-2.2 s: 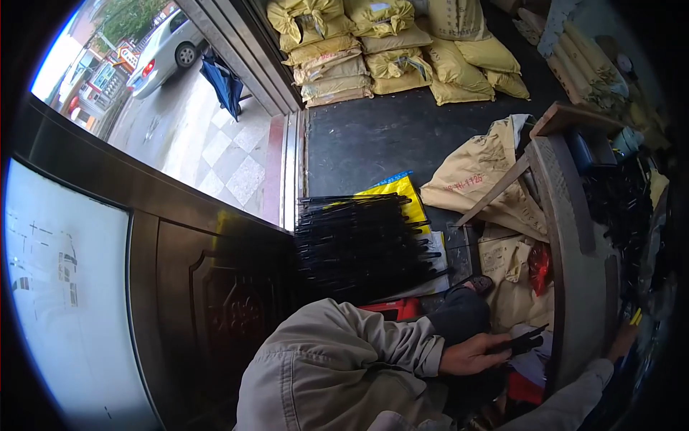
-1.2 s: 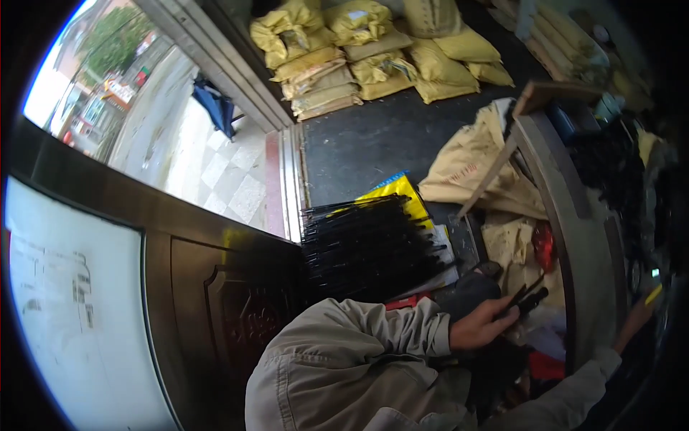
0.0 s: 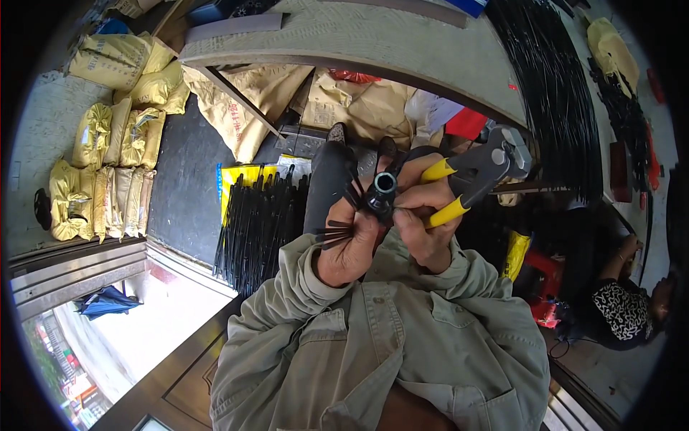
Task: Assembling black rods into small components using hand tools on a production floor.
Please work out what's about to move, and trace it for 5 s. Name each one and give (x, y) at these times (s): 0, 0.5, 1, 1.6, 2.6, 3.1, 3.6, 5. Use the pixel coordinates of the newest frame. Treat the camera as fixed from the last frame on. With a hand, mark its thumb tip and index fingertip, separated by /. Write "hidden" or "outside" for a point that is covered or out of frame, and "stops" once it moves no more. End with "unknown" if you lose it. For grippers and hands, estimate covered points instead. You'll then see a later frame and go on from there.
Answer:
yellow-handled end-cutting pliers: (474, 176) (471, 177) (470, 178) (451, 143) (437, 147) (424, 131) (419, 128) (399, 201)
bundle of black umbrella ribs with runner: (364, 205) (348, 206) (347, 208) (336, 203) (320, 190) (322, 190) (317, 187) (317, 206)
left hand: (369, 208)/(389, 197) (363, 210)/(382, 179) (360, 219)/(381, 184) (359, 221)/(372, 186) (338, 205)/(356, 173) (337, 203)/(357, 174) (331, 203)/(354, 176) (373, 203)/(362, 193)
right hand: (393, 211)/(399, 199) (384, 207)/(392, 194) (383, 213)/(391, 200) (381, 217)/(378, 202) (366, 198)/(368, 186) (360, 191)/(364, 181) (352, 198)/(356, 185) (427, 194)/(410, 170)

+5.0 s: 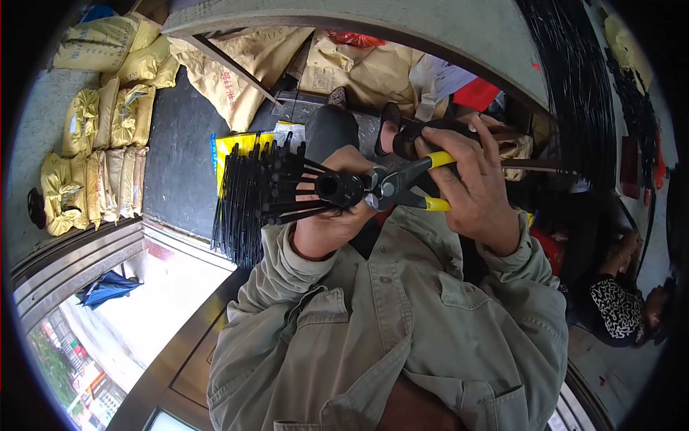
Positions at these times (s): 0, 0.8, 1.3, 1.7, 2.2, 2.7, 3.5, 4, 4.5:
yellow-handled end-cutting pliers: (415, 183) (408, 178) (409, 176) (425, 146) (423, 120) (413, 104) (419, 112) (438, 142) (421, 138)
bundle of black umbrella ribs with runner: (323, 190) (338, 186) (340, 183) (309, 179) (293, 196) (298, 172) (309, 180) (308, 184) (294, 184)
left hand: (388, 186)/(376, 175) (392, 190)/(373, 169) (385, 184)/(372, 165) (371, 170)/(365, 164) (371, 191)/(364, 195) (372, 178)/(362, 170) (337, 195)/(354, 152) (328, 204)/(358, 166) (303, 203)/(347, 166)
right hand: (446, 176)/(430, 149) (424, 173)/(410, 154) (427, 171)/(418, 159) (401, 172)/(401, 161) (376, 204)/(373, 184) (385, 171)/(371, 169) (355, 176)/(362, 161) (350, 185)/(357, 172) (342, 190)/(346, 174)

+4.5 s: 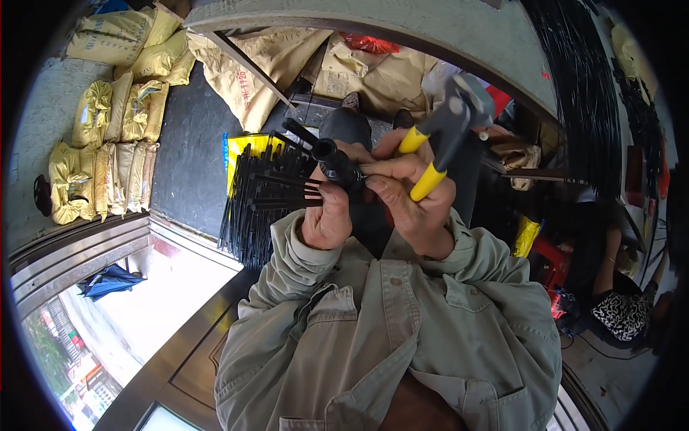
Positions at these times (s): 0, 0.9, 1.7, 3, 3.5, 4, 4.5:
yellow-handled end-cutting pliers: (442, 137) (443, 172) (423, 181) (416, 173) (434, 179) (468, 21) (477, 24)
bundle of black umbrella ribs with runner: (321, 175) (328, 164) (334, 170) (321, 174) (335, 175) (329, 142) (524, 130)
left hand: (332, 191)/(371, 161) (314, 189)/(372, 158) (352, 184)/(375, 146) (318, 187)/(369, 154) (342, 198)/(380, 167) (348, 155)/(364, 121) (384, 119)/(395, 137)
right hand: (366, 183)/(370, 169) (480, 165)/(477, 155) (464, 194)/(449, 168) (452, 184)/(441, 168) (465, 203)/(449, 188) (470, 42)/(483, 27) (478, 125)/(465, 110)

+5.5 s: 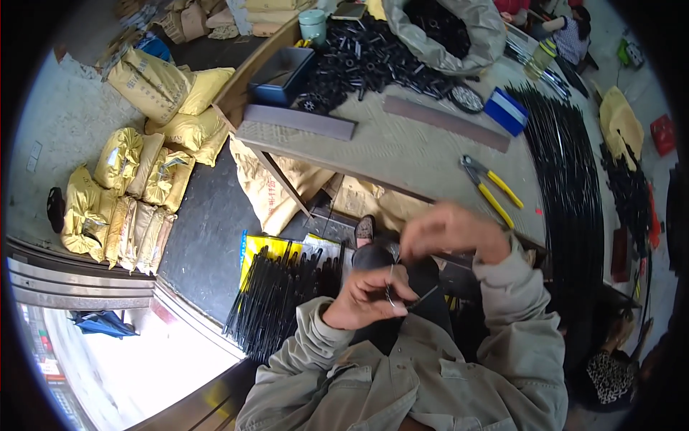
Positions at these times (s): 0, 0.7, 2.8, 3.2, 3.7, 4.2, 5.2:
bundle of black umbrella ribs with runner: (396, 291) (376, 282) (472, 254) (474, 254) (469, 250) (469, 252) (458, 251)
small black plastic hub cap: hidden hidden (492, 244) (493, 244) (484, 237) (485, 243) (475, 249)
left hand: (409, 312)/(407, 302) (381, 293)/(390, 281) (484, 261)/(480, 245) (486, 262)/(481, 245) (482, 259)/(477, 242) (482, 260)/(476, 241) (467, 263)/(461, 238)
right hand: (416, 254)/(410, 251) (352, 69)/(347, 69) (503, 243)/(502, 237) (503, 249)/(505, 242) (491, 243)/(497, 238) (488, 253)/(495, 236) (476, 258)/(488, 248)

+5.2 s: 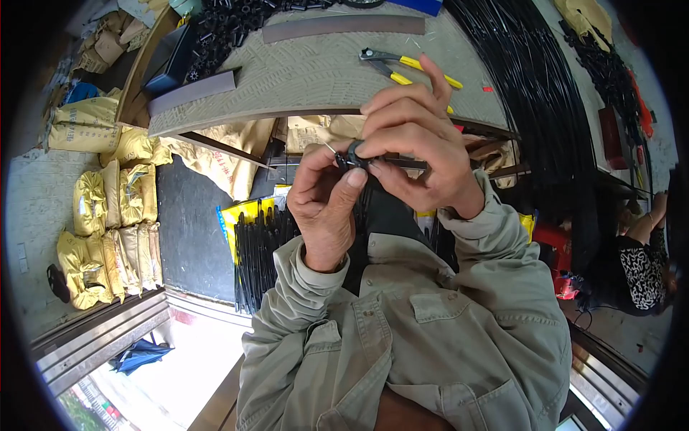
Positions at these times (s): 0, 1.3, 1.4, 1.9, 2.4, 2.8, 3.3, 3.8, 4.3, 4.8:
yellow-handled end-cutting pliers: (401, 69) (401, 69) (401, 69) (401, 69) (401, 69) (401, 69) (397, 61) (356, 209) (374, 229) (396, 275)
bundle of black umbrella ribs with runner: (343, 163) (280, 232) (285, 218) (299, 215) (306, 235) (322, 241) (277, 250) (301, 261) (300, 261) (330, 287)
small black plastic hub cap: (358, 153) (293, 233) (298, 219) (309, 224) (319, 229) (298, 233) (269, 240) (299, 257) (296, 257) (327, 286)
left hand: (361, 173)/(344, 145) (288, 243)/(296, 220) (288, 235)/(294, 213) (304, 211)/(296, 190) (309, 244)/(302, 215) (334, 258)/(326, 230) (248, 251)/(293, 221) (288, 278)/(328, 245) (290, 290)/(317, 232) (359, 315)/(350, 259)
right hand: (371, 164)/(373, 146) (314, 247)/(314, 219) (311, 238)/(315, 214) (308, 215)/(310, 191) (323, 228)/(318, 216) (332, 244)/(322, 235) (407, 72)/(422, 63) (367, 173)/(362, 172) (389, 213)/(393, 209) (445, 283)/(424, 251)

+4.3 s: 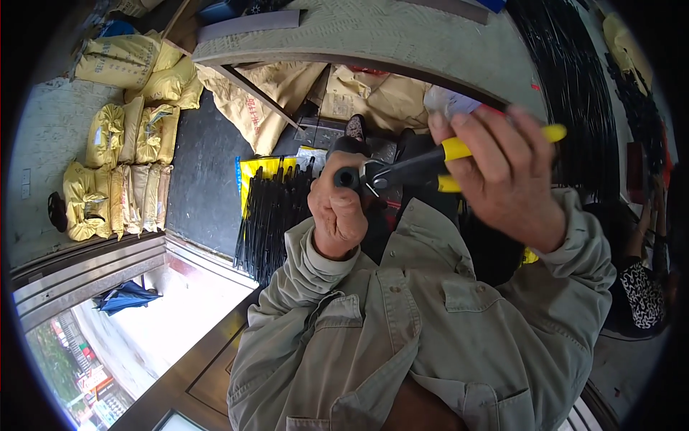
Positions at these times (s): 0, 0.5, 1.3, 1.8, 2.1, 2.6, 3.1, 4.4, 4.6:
yellow-handled end-cutting pliers: (433, 165) (441, 224) (437, 211) (430, 199) (415, 180) outside outside (491, 115) (480, 111)
bundle of black umbrella ribs with runner: (349, 183) (370, 223) (373, 218) (371, 209) (357, 183) (356, 160) (345, 139) (386, 176) (377, 180)
small black plastic hub cap: (346, 178) (367, 220) (371, 216) (369, 207) (355, 180) (353, 158) (343, 137) (385, 171) (375, 174)
left hand: (343, 201)/(365, 165) (395, 261)/(398, 197) (398, 261)/(409, 194) (407, 239)/(399, 183) (355, 193)/(371, 151) (349, 160)/(378, 138) (340, 137)/(368, 120) (376, 180)/(400, 151) (362, 184)/(390, 149)
right hand: (447, 155)/(457, 148) (485, 244)/(470, 206) (471, 228)/(459, 186) (458, 206)/(450, 184) (421, 202)/(420, 188) outside outside (407, 184)/(407, 169) (399, 184)/(399, 168)

